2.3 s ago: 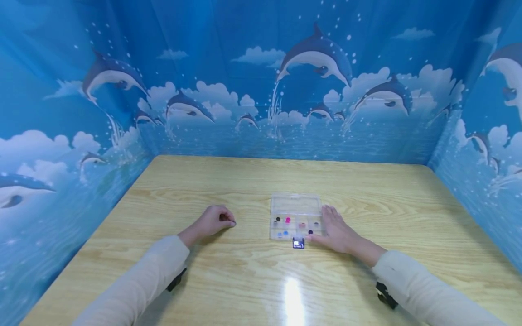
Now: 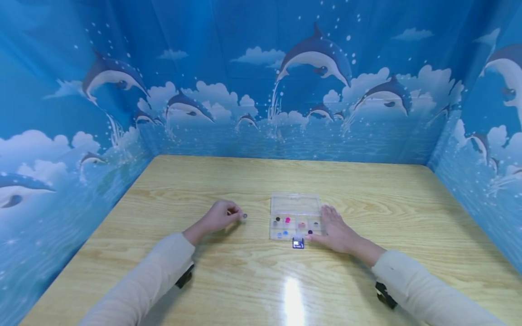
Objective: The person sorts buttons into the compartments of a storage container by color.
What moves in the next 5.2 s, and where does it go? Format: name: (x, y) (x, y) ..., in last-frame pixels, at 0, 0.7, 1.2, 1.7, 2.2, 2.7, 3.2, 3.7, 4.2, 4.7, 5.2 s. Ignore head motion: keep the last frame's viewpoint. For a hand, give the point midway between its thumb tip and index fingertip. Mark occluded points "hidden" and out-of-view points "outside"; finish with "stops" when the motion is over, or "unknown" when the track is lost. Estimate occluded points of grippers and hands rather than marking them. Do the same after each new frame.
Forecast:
small gray button: (245, 216) (253, 213) (263, 212) (274, 211) (285, 211) (292, 212) (299, 212) (307, 213) (312, 215) (316, 218) (315, 221)
left hand: (241, 217) (251, 214) (260, 213) (271, 212) (281, 212) (289, 212) (296, 213) (304, 214) (309, 217) (313, 219) (314, 221)

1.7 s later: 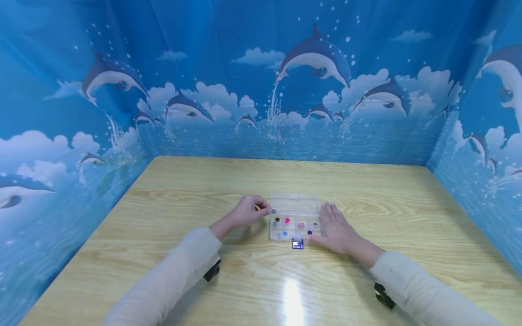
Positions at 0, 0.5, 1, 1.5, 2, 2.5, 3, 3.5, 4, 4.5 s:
small gray button: (274, 211) (284, 211) (292, 212) (298, 213) (306, 213) (312, 216) (315, 218) (315, 222) stops
left hand: (270, 212) (281, 212) (288, 213) (295, 214) (303, 214) (309, 217) (312, 220) (314, 221) (310, 216) unknown

